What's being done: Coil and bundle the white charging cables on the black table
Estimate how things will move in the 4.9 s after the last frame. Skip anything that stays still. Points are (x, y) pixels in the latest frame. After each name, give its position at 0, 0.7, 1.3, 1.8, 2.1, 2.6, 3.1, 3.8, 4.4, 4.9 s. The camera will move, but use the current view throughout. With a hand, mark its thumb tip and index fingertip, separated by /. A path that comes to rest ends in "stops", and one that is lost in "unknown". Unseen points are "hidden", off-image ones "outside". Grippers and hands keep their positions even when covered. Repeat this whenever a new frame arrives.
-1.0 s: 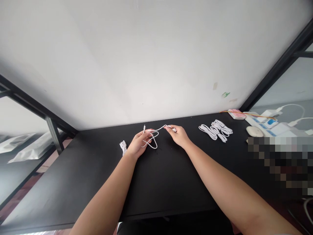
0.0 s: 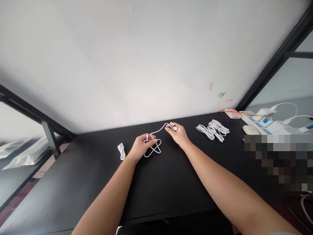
white charging cable: (155, 140) (151, 140) (151, 143) (152, 141) (153, 141) (162, 134) (167, 132) (166, 133) (164, 135) (159, 132)
left hand: (157, 140)/(155, 140) (149, 131)/(150, 140) (147, 131)/(148, 139) (142, 128)/(146, 135) (147, 131)/(149, 136) (153, 135)/(142, 138) (157, 146)/(153, 145) (152, 142)/(148, 143) (150, 141)/(149, 143) (151, 136)/(145, 137)
right hand: (166, 128)/(167, 128) (164, 130)/(166, 131) (163, 131)/(165, 135) (161, 133)/(162, 140) (159, 136)/(161, 139) (176, 118)/(177, 128) (185, 116)/(184, 125) (184, 116)/(183, 125) (180, 117)/(179, 125) (177, 118)/(176, 126)

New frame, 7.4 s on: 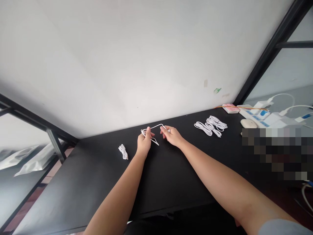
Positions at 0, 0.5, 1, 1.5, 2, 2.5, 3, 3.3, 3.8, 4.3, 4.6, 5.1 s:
white charging cable: (152, 133) (151, 134) (147, 132) (148, 132) (156, 137) (158, 140) (161, 142) (159, 142) (156, 139) (157, 136) (157, 137) (153, 137)
left hand: (149, 127)/(153, 136) (149, 128)/(153, 132) (145, 131)/(139, 136) (151, 133)/(146, 134) (156, 139)/(156, 135) (158, 144)/(158, 144) (158, 146)/(161, 154) (164, 150)/(156, 154) (157, 135)/(153, 149) (161, 142)/(158, 140) (163, 147)/(161, 142) (155, 135)/(150, 141)
right hand: (161, 127)/(162, 135) (159, 129)/(161, 137) (157, 131)/(163, 142) (163, 124)/(165, 135) (172, 116)/(170, 127) (185, 112)/(179, 122) (185, 112)/(179, 122) (183, 112)/(178, 123) (181, 113)/(177, 123) (180, 113)/(176, 123) (180, 113)/(176, 124) (172, 116)/(171, 126)

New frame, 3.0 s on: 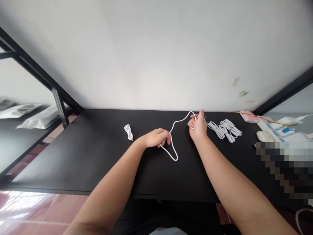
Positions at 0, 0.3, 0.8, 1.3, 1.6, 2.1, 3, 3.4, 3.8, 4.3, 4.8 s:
white charging cable: (171, 133) (170, 132) (167, 129) (168, 126) (167, 127) (164, 126) (158, 123) (160, 122) (161, 120) (158, 113) (156, 127)
left hand: (169, 136)/(169, 144) (175, 141)/(165, 143) (171, 125)/(162, 137) (173, 132)/(168, 130) (174, 138)/(170, 132) (168, 124)/(160, 129) (159, 116)/(158, 121) (151, 111)/(162, 116) (164, 116)/(164, 124) (155, 112)/(152, 116) (149, 111)/(151, 120)
right hand: (204, 108)/(194, 117) (202, 108)/(193, 118) (200, 108)/(192, 118) (199, 108)/(191, 118) (199, 107)/(191, 118) (190, 108)/(185, 119) (159, 136)/(162, 133) (160, 131)/(167, 137) (163, 127)/(169, 136) (191, 110)/(185, 114) (174, 119)/(176, 128)

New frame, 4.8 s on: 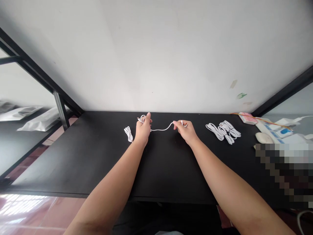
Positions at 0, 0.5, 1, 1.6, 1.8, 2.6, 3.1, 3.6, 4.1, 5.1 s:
white charging cable: (156, 129) (155, 129) (168, 129) (165, 123) (165, 124) (163, 124) (160, 123) (155, 124) (130, 111) (117, 165)
left hand: (149, 113)/(151, 122) (151, 114)/(148, 124) (171, 131)/(166, 138) (172, 127)/(162, 131) (173, 128)/(169, 125) (173, 128)/(168, 130) (170, 126)/(166, 125) (164, 119)/(162, 119) (139, 102)/(138, 117) (124, 161)/(121, 170)
right hand: (174, 121)/(175, 130) (171, 122)/(172, 134) (173, 120)/(174, 131) (172, 119)/(169, 130) (173, 120)/(167, 135) (160, 137)/(159, 134) (160, 136)/(160, 125) (160, 137)/(158, 131) (163, 135)/(162, 134) (149, 145)/(150, 145)

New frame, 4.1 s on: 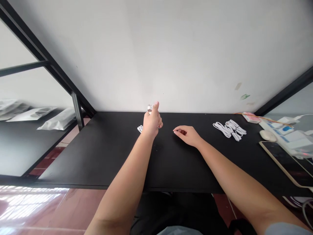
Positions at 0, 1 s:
white charging cable: (150, 110) (142, 158)
left hand: (159, 102)/(156, 116) (147, 154)/(144, 162)
right hand: (176, 132)/(174, 132) (164, 142)/(164, 142)

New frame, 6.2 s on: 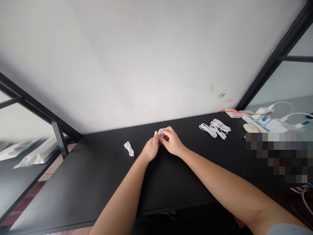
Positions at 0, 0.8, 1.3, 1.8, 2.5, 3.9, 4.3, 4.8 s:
left hand: (158, 132)/(159, 145) (156, 131)/(158, 141) (156, 131)/(157, 140) (157, 130)/(157, 139) (159, 131)/(157, 142) stops

